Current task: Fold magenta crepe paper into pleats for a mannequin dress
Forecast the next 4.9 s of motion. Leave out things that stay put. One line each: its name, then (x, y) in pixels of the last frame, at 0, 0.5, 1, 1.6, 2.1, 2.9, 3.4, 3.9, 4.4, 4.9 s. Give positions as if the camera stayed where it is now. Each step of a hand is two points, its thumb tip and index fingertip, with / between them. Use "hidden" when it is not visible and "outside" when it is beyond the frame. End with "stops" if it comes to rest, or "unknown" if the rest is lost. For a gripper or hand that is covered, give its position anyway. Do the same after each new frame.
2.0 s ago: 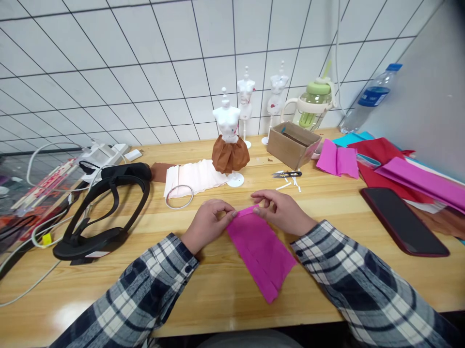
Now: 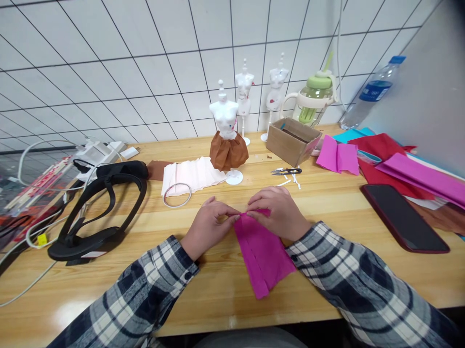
magenta crepe paper strip: (262, 251) (254, 244) (248, 247) stops
thin roll of double-sided tape: (177, 194) (177, 194) (178, 195) (231, 201) (227, 207) (227, 210) (227, 208) (231, 217) (196, 188) (196, 197)
left hand: (240, 216)/(241, 218) (233, 209)/(233, 205) (180, 207)/(177, 208) (232, 218)/(232, 218) (235, 226)/(245, 221) (235, 228)/(242, 226) (234, 227)/(241, 220) (234, 226)/(232, 233) (205, 198)/(205, 197) (240, 225)/(241, 226)
right hand: (247, 213)/(249, 214) (265, 199)/(264, 201) (258, 221)/(250, 219) (243, 216)/(243, 202) (241, 221)/(240, 214) (243, 224)/(240, 215) (243, 218)/(241, 202) (239, 225)/(239, 227) (250, 211)/(249, 213) (240, 221)/(239, 224)

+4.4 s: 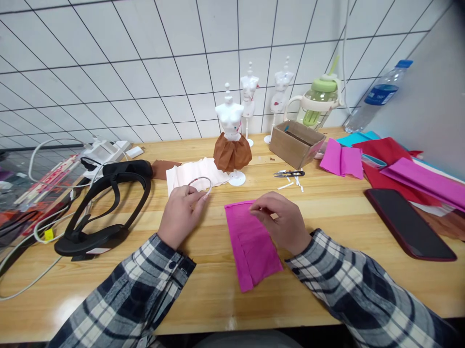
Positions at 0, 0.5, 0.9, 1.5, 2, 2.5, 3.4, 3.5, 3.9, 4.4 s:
small white tape backing strip: hidden (240, 224) (239, 219) (243, 212) (239, 222) (237, 217) (257, 207) (266, 203) hidden hidden
left hand: (208, 199)/(208, 197) (243, 226)/(243, 228) (242, 225)/(247, 224) (243, 234)/(253, 217) (239, 223)/(241, 226) (234, 220)/(240, 223) (238, 223)/(243, 225) stops
right hand: (253, 212)/(252, 215) (242, 223)/(241, 226) (252, 211)/(247, 205) (250, 218)/(246, 218) (243, 221)/(241, 227) (242, 223)/(236, 221) (257, 208)/(262, 209) (266, 197)/(273, 198) (294, 179)/(286, 176) (245, 218)/(243, 215)

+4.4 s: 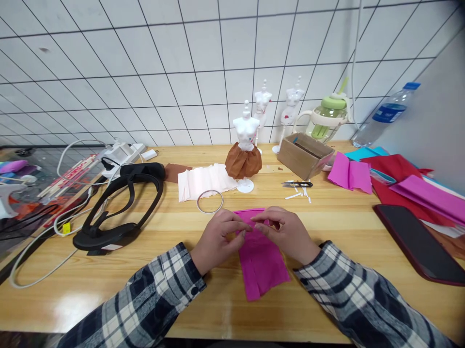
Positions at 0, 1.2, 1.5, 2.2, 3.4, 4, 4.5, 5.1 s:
magenta crepe paper strip: (260, 253) (259, 261) (257, 265) (257, 265) (259, 263) (257, 262) (258, 263) (259, 266)
left hand: (245, 231)/(252, 232) (253, 220)/(254, 211) (250, 219)/(252, 215) (253, 218)/(255, 221) stops
right hand: (255, 224)/(252, 221) (264, 216)/(257, 191) (263, 222)/(258, 192) (261, 216)/(260, 202) (258, 222)/(253, 219) (258, 219)/(256, 219) (259, 219)/(255, 217) (260, 217)/(255, 209)

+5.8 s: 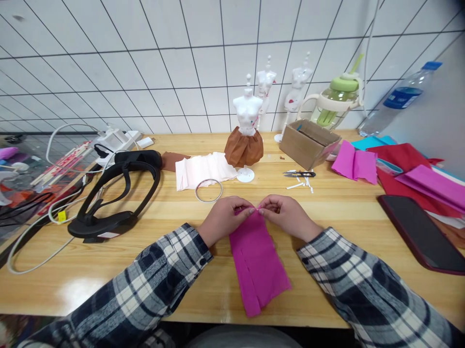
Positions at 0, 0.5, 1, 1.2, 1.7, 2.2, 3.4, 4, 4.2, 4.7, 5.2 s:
magenta crepe paper strip: (258, 260) (259, 263) (258, 256) (258, 255) (259, 255) (261, 252) (256, 245) (247, 194) (250, 192) (251, 191) (253, 195)
left hand: (253, 210)/(254, 211) (255, 212)/(256, 213) (244, 209)/(249, 208) (245, 210)/(250, 206) (252, 210)/(251, 206) (250, 210)/(249, 209) (232, 190)/(236, 188) (252, 234)/(247, 214) (251, 222)/(247, 217) (247, 215)/(246, 214) (249, 216)/(246, 213)
right hand: (259, 212)/(258, 211) (259, 211)/(258, 213) (262, 209)/(259, 201) (263, 207)/(257, 198) (263, 212)/(253, 202) (263, 213)/(253, 204) (271, 203)/(269, 204) (267, 213)/(261, 216) (273, 213)/(268, 212) (265, 212)/(261, 212) (262, 213)/(262, 215)

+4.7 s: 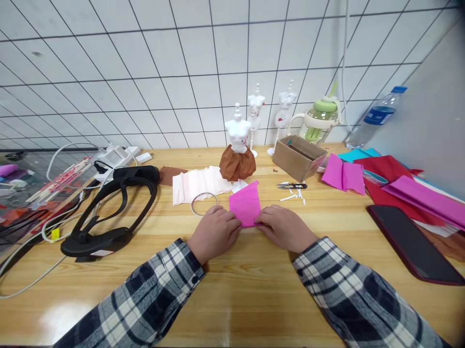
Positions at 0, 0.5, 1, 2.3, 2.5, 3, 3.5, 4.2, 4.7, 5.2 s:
magenta crepe paper strip: (246, 204) (247, 207) (248, 209) (252, 208) (251, 207) (251, 205) (250, 205) (256, 216) (277, 262) (251, 264)
left hand: (242, 228)/(241, 227) (244, 229)/(241, 225) (241, 227)/(241, 227) (240, 225)/(247, 220) (241, 228)/(248, 229) (241, 230)/(251, 224) (241, 231)/(249, 227) (231, 210)/(234, 196) (227, 203)/(236, 204) (243, 224)/(244, 223)
right hand: (259, 225)/(256, 225) (257, 225)/(257, 228) (260, 226)/(255, 227) (263, 225)/(262, 221) (263, 226)/(261, 226) (263, 226)/(258, 225) (261, 229)/(259, 224) (272, 233)/(272, 233) (264, 227)/(263, 229) (264, 223)/(260, 224)

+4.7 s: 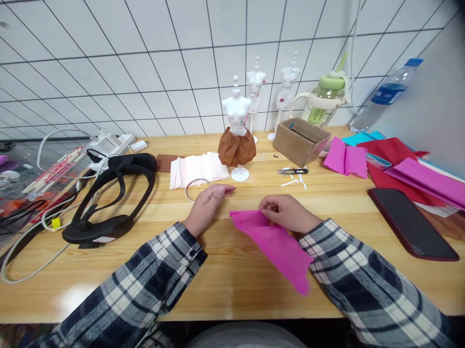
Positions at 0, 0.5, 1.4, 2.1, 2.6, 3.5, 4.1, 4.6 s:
magenta crepe paper strip: (276, 245) (251, 248) (258, 245) (257, 247) (257, 245) (253, 242) stops
thin roll of double-sided tape: (198, 189) (198, 189) (198, 189) (198, 189) (198, 189) (198, 189) (202, 189) (237, 188)
left hand: (226, 189)/(236, 190) (242, 209)/(243, 209) (239, 210)/(242, 212) (237, 216)/(244, 216) (237, 217)/(243, 217) (214, 198)/(215, 195) (203, 198)/(202, 200) (240, 216)/(251, 207)
right hand: (264, 212)/(263, 214) (263, 208)/(259, 210) (264, 206)/(258, 206) (271, 210)/(260, 211) (272, 216)/(259, 218) (280, 199)/(263, 192) (273, 202)/(258, 198) (241, 211)/(242, 194)

